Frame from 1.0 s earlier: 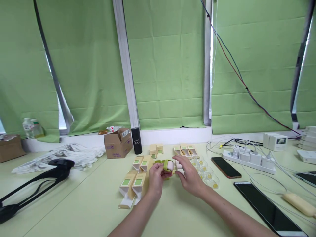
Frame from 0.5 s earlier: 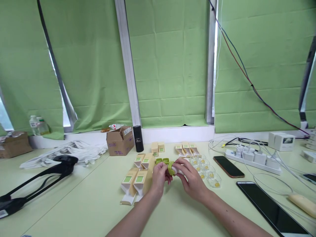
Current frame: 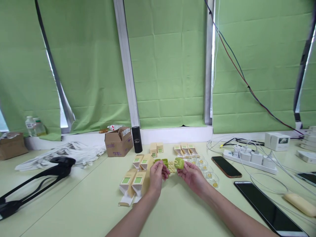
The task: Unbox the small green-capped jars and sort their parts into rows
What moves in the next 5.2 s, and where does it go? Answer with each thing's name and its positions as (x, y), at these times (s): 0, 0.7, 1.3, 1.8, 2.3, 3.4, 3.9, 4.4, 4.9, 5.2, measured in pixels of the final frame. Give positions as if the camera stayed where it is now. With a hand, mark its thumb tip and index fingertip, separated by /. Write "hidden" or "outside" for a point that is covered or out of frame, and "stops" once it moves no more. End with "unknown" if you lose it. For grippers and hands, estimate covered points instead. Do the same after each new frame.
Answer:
green jar cap: (179, 163) (172, 169) (172, 169) (171, 169) (171, 169) (175, 167) (168, 162) stops
white jar insert: (175, 169) (178, 169) (178, 168) (177, 168) (176, 168) (184, 160) (183, 160) (183, 163) (188, 171) hidden
left hand: (165, 161)/(165, 169) (176, 169)/(175, 164) (177, 169)/(176, 164) (177, 169)/(177, 164) (176, 169)/(175, 166) (177, 170)/(174, 161) (168, 164)/(165, 155) stops
right hand: (184, 163)/(179, 163) (179, 172)/(176, 166) (179, 172)/(175, 163) (181, 172)/(174, 164) (181, 172)/(174, 164) (187, 158)/(182, 160) (187, 160)/(184, 156) (183, 168)/(183, 157) (196, 176)/(189, 174) (196, 178)/(190, 177)

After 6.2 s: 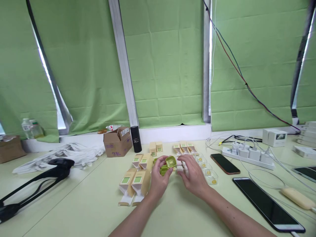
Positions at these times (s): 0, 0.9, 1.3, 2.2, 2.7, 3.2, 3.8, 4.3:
green jar cap: (171, 162) (177, 165) (177, 165) (178, 167) stops
small gold ring fitting: hidden (180, 167) (176, 165) (173, 167) (173, 168) (173, 167) hidden hidden
left hand: (173, 167)/(168, 159) (175, 166)/(174, 162) (173, 166)/(172, 159) (174, 166)/(174, 168) (174, 168)/(174, 170) (175, 168)/(174, 161) (177, 171)/(175, 159) (176, 173)/(177, 163)

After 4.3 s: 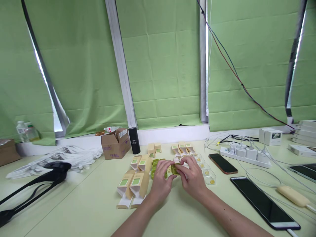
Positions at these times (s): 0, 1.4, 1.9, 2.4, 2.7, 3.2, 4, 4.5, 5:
green jar cap: (174, 169) (175, 168) (175, 167) (169, 164) (163, 159) (162, 159) (161, 159) (166, 155) (165, 181)
left hand: (174, 174)/(175, 164) (174, 173)/(175, 163) (174, 173)/(175, 163) (168, 170)/(168, 160) (163, 164)/(160, 155) (161, 163)/(160, 157) (159, 159)/(159, 164) (166, 160)/(166, 165) (163, 185)/(161, 192)
right hand: (181, 169)/(175, 167) (181, 169)/(179, 174) (182, 169)/(179, 174) (180, 170)/(177, 173) (178, 170)/(175, 175) (175, 172)/(173, 176) (173, 196)/(172, 200) (181, 191)/(178, 192) (182, 191)/(178, 189)

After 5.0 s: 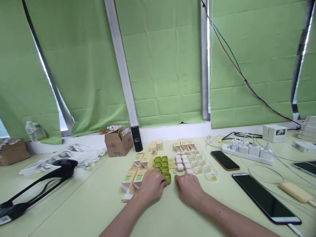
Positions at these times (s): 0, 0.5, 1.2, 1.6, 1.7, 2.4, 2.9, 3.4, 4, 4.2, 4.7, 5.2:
cream carton with green label: (160, 146) (160, 146) (160, 146) (160, 146) (160, 146) (160, 146) (160, 146) (165, 148) (174, 169) (174, 170) (172, 168) (172, 167)
left hand: (166, 181)/(163, 188) (166, 182)/(163, 188) (166, 182)/(165, 184) (158, 171)/(161, 172) (157, 169)/(160, 171) (155, 150)/(155, 144) (160, 149)/(158, 140) (164, 149)/(165, 143) (169, 161)/(167, 159) (166, 162)/(166, 160) (170, 171)/(173, 160) (173, 172)/(168, 159)
right hand: (184, 187)/(180, 185) (184, 186)/(180, 184) (184, 186)/(179, 183) (180, 184)/(179, 184) (181, 185)/(179, 184) (174, 188)/(176, 186) (173, 193)/(175, 190) (175, 187)/(175, 183) (178, 178)/(176, 157) (179, 180)/(175, 161) (176, 176)/(176, 159) (177, 175)/(176, 156)

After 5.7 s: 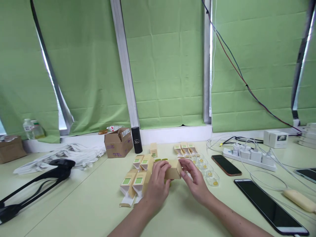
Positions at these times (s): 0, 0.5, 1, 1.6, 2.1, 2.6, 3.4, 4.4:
left hand: (167, 177)/(171, 167) (167, 176)/(173, 170) (166, 178)/(175, 169) (169, 181)/(173, 166) (170, 178)/(174, 167) (170, 177)/(170, 161) (172, 177)/(178, 165) (166, 173)/(173, 161)
right hand: (182, 172)/(180, 161) (183, 175)/(180, 162) (182, 176)/(179, 162) (184, 172)/(181, 162) (190, 167)/(186, 159) (189, 172)/(180, 168) (179, 169)/(180, 173) (180, 172)/(184, 175)

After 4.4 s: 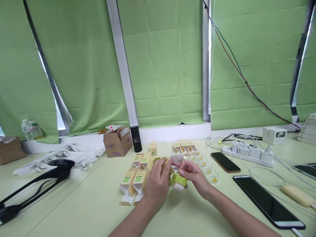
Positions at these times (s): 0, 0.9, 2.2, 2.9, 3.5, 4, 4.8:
cream carton with green label: (172, 165) (166, 162) (163, 161) (165, 164) (165, 164) (172, 159) (172, 157)
green jar cap with white insert and gold ring: (179, 181) (188, 200) (181, 186) stops
left hand: (166, 172)/(172, 159) (160, 169)/(164, 154) (163, 167)/(158, 152) (159, 162)/(159, 155) (159, 162)/(164, 157) (171, 166)/(168, 154) (171, 165)/(168, 154)
right hand: (179, 170)/(183, 173) (189, 190)/(188, 192) (182, 181)/(181, 182) (180, 173)/(179, 174) (169, 163)/(168, 161) (177, 157)/(176, 156) (176, 162)/(175, 156)

